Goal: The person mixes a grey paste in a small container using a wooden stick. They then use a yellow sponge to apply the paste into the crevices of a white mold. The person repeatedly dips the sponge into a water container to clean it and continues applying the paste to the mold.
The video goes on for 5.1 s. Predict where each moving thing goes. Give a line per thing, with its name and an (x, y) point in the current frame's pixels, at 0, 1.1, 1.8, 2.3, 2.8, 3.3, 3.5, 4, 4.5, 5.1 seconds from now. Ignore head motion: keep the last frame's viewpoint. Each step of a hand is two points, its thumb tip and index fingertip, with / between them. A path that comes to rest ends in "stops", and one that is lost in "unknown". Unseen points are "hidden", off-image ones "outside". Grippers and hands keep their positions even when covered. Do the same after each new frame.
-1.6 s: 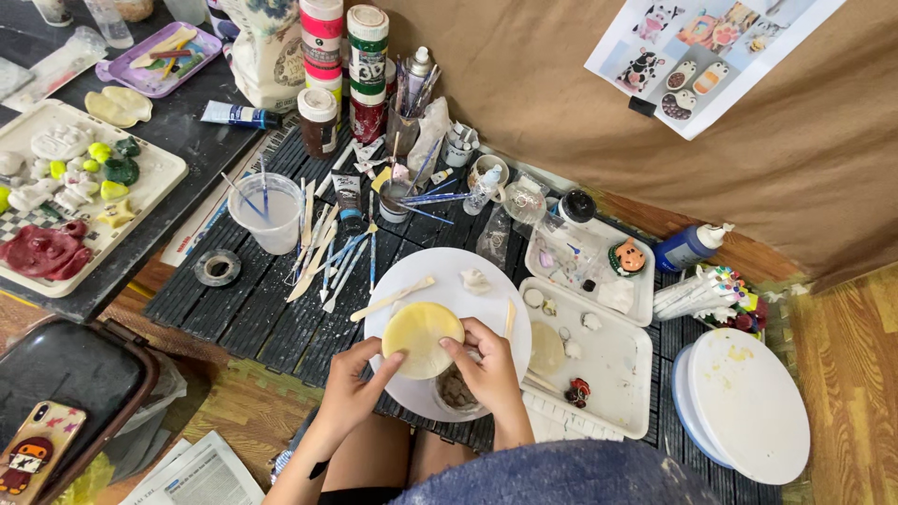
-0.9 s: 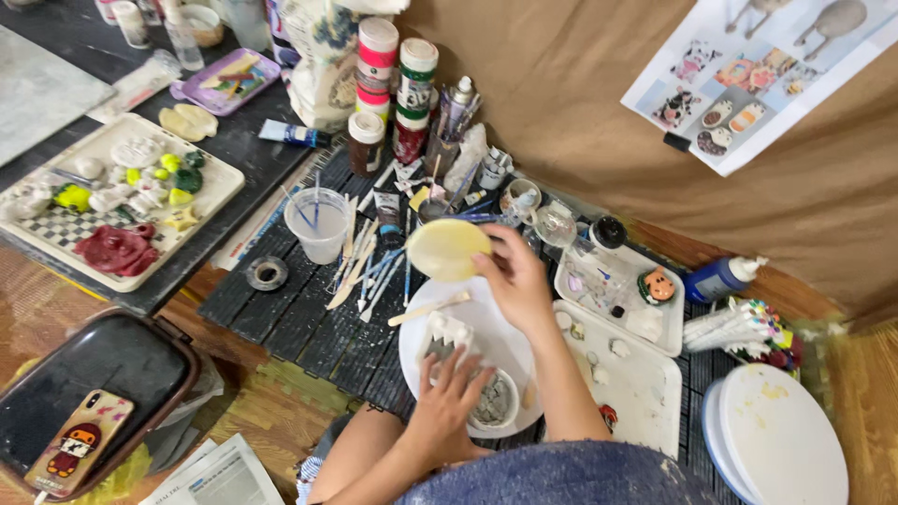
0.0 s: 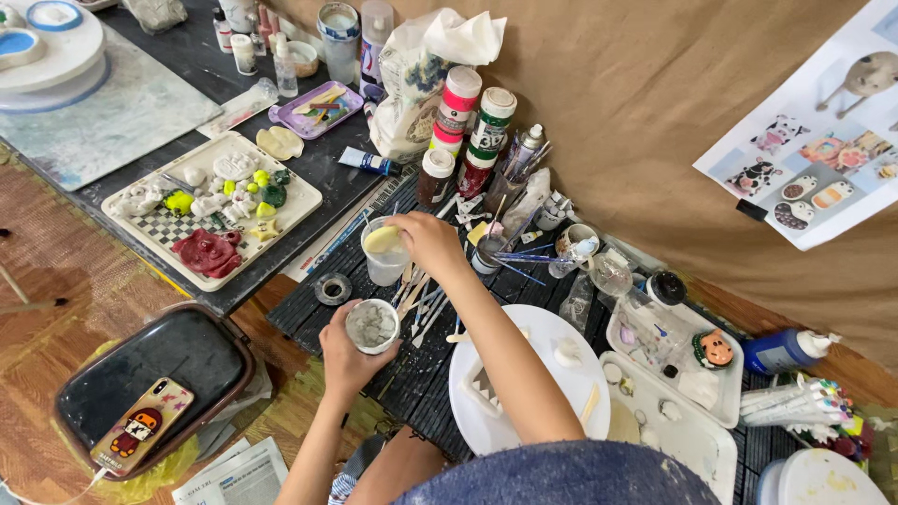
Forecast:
round yellow sponge: (382, 240) (380, 242) (379, 244) (378, 245) (398, 228) (428, 236) (451, 250) (614, 437) (616, 445) (599, 446)
small white cup of grey paste: (370, 327) (379, 330) (379, 328) (379, 329) (377, 328) (374, 309) (407, 305) (577, 458) (580, 461) (570, 454)
left hand: (395, 344)/(353, 304) (403, 347)/(361, 306) (403, 346)/(359, 306) (403, 344)/(359, 305) (402, 345)/(358, 306) (409, 319)/(355, 289) (435, 325)/(382, 277) (585, 504)/(568, 397) (593, 496)/(575, 412) (587, 489)/(566, 411)
right hand: (400, 236)/(388, 225) (397, 236)/(388, 228) (394, 240)/(385, 235) (396, 243)/(386, 237) (413, 224)/(413, 212) (452, 231)/(440, 222) (481, 241)/(459, 225) (642, 418)/(640, 406) (631, 419)/(639, 410) (615, 419)/(620, 414)

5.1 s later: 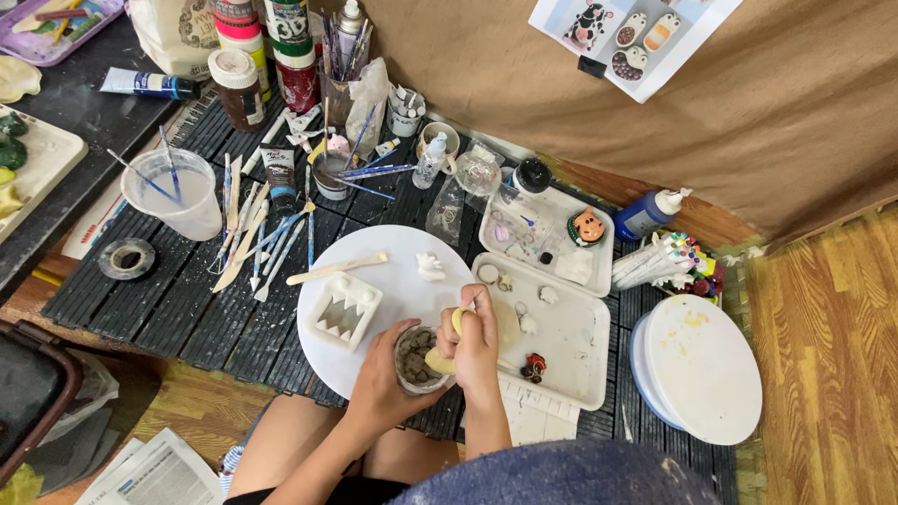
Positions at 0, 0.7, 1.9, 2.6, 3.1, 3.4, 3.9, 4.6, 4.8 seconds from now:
round yellow sponge: (448, 344) (450, 343) (419, 324) (281, 257) (168, 185) (158, 188) (172, 168) (217, 212) (210, 271)
small white cup of grey paste: (420, 361) (413, 369) (385, 370) (230, 340) (223, 322) stops
left hand: (443, 386)/(409, 320) (438, 397)/(403, 327) (412, 399)/(372, 326) (278, 348)/(192, 314) (259, 331)/(188, 306) (258, 326)/(185, 306) (258, 328)/(181, 312) (256, 329)/(174, 308) (258, 328)/(181, 306)
right hand: (462, 314)/(463, 308) (453, 339)/(454, 312) (420, 311)/(415, 313) (292, 252)/(288, 227) (181, 184)/(167, 171) (170, 187)/(150, 169) (171, 153)/(170, 135) (214, 189)/(218, 179) (214, 248)/(203, 243)

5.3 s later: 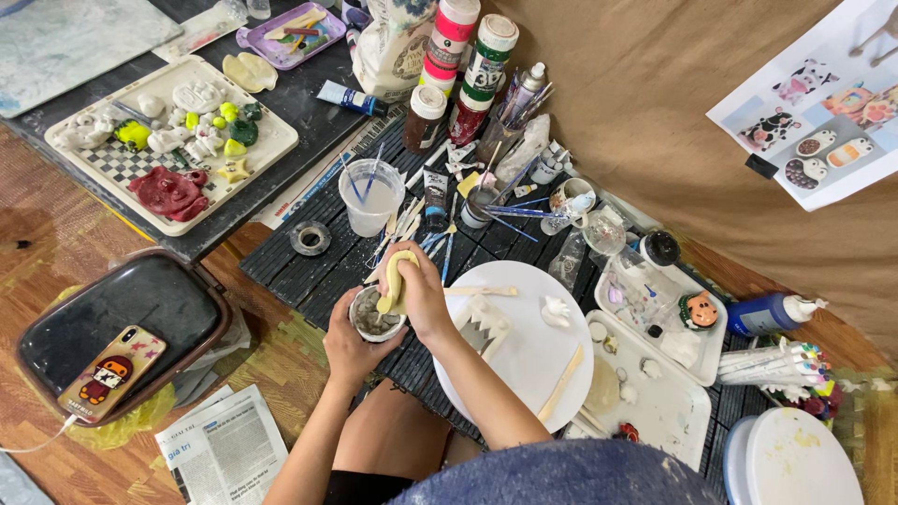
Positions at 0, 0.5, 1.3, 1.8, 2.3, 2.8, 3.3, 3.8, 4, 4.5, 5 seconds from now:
round yellow sponge: (394, 279) (396, 269) (394, 271) (387, 272) (387, 272) (390, 276) (402, 274) (389, 269) (381, 271) (381, 282) (379, 342)
right hand: (399, 264)/(387, 264) (399, 257)/(385, 259) (393, 261)/(382, 267) (384, 263)/(375, 272) (382, 267)/(373, 277) (393, 260)/(395, 244) (397, 265)/(407, 239) (391, 267)/(378, 256) (383, 269)/(369, 262) (389, 275)/(388, 257) (382, 345)/(384, 329)

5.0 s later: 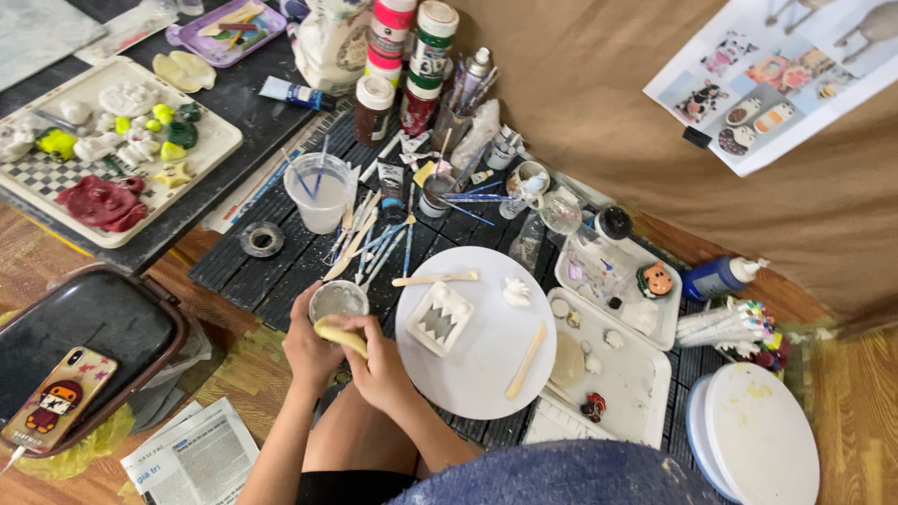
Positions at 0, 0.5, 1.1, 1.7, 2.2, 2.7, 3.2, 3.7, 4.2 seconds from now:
round yellow sponge: (341, 337) (506, 411) (522, 406) (532, 411) (524, 406) (510, 374) (535, 367) (489, 389) (473, 390)
small white cup of grey paste: (338, 306) (358, 316) stops
white rectangular mold with jagged teeth: (438, 318) (438, 318) (438, 318) (438, 318) (440, 336) (466, 346) (468, 349) (469, 344) (467, 339)
left hand: (358, 324)/(314, 287) (371, 337)/(336, 303) (500, 397)/(499, 380) (478, 388)/(465, 359) (450, 370)/(419, 322) (467, 375)/(450, 333) (456, 352)/(457, 332) (452, 348)/(455, 329) (451, 343)/(450, 326)
right hand: (344, 340)/(345, 324) (524, 415)/(526, 390) (528, 412)/(559, 389) (532, 416)/(544, 393) (520, 412)/(535, 385) (505, 386)/(513, 368) (528, 377)/(539, 358) (498, 396)/(501, 386) (478, 404)/(482, 393)

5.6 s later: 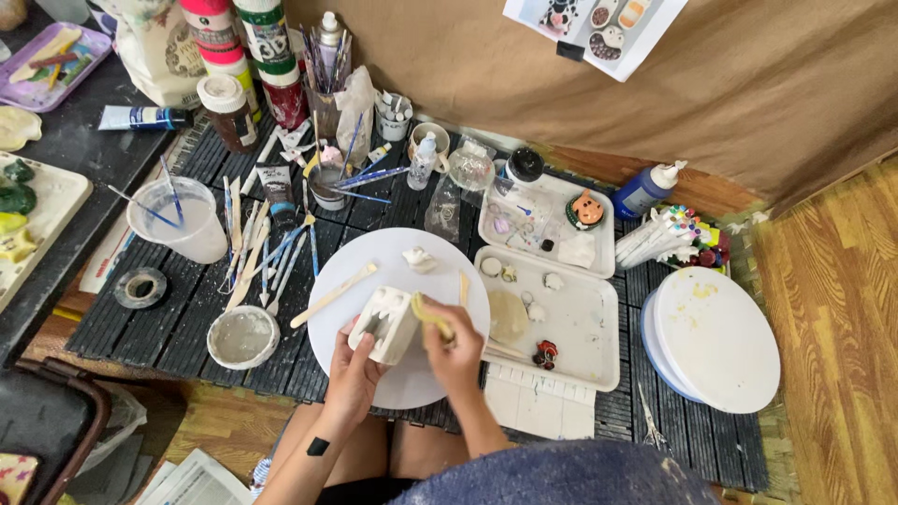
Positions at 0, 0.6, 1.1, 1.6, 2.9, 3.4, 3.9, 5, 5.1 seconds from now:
round yellow sponge: (429, 317) (441, 318) (457, 356) (434, 362) (442, 363) (467, 352) (446, 353) (445, 369) (456, 368)
white rectangular mold with jagged teeth: (384, 324) (394, 327) (395, 326) (390, 349) (396, 354) (404, 357) (399, 353) (408, 349) (420, 353)
left hand: (367, 335)/(365, 316) (388, 347)/(374, 323) (379, 343)/(373, 320) (396, 378)/(378, 328) (403, 385)/(382, 330) (418, 385)/(385, 336) (422, 377)/(372, 336) (407, 400)/(378, 322) (411, 403)/(391, 327)
right hand: (436, 322)/(434, 306) (442, 320)/(442, 305) (455, 352)/(458, 338) (441, 373)/(439, 362) (449, 369)/(442, 363) (466, 360)/(462, 345) (438, 370)/(443, 352) (453, 368)/(454, 357) (462, 366)/(461, 352)

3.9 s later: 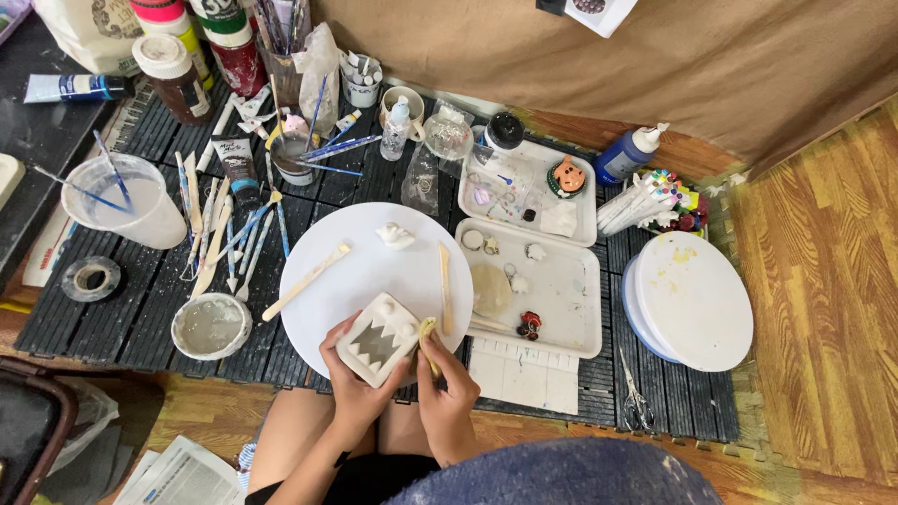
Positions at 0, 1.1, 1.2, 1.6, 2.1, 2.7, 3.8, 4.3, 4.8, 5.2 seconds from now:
round yellow sponge: (428, 337) (429, 351) (441, 349) (429, 357) (393, 327) (415, 379) (420, 324) (422, 373) (428, 329) (429, 354)
white rectangular mold with jagged teeth: (379, 339) (389, 334) (402, 337) (388, 344) (383, 342) (387, 346) stops
left hand: (405, 361)/(349, 323) (390, 387)/(356, 308) (395, 389)/(369, 311) (402, 394)/(368, 299) (396, 385)/(376, 297) (397, 387)/(382, 302) (400, 392)/(385, 304) (401, 387)/(387, 305) (408, 383)/(386, 301) (411, 377)/(380, 302)
right hand: (421, 354)/(426, 336) (438, 349)/(438, 338) (446, 347)/(445, 333) (434, 352)/(434, 335) (406, 333)/(399, 329) (426, 374)/(421, 368) (414, 323)/(426, 317) (418, 376)/(428, 371) (422, 330)/(435, 324) (420, 352)/(432, 349)

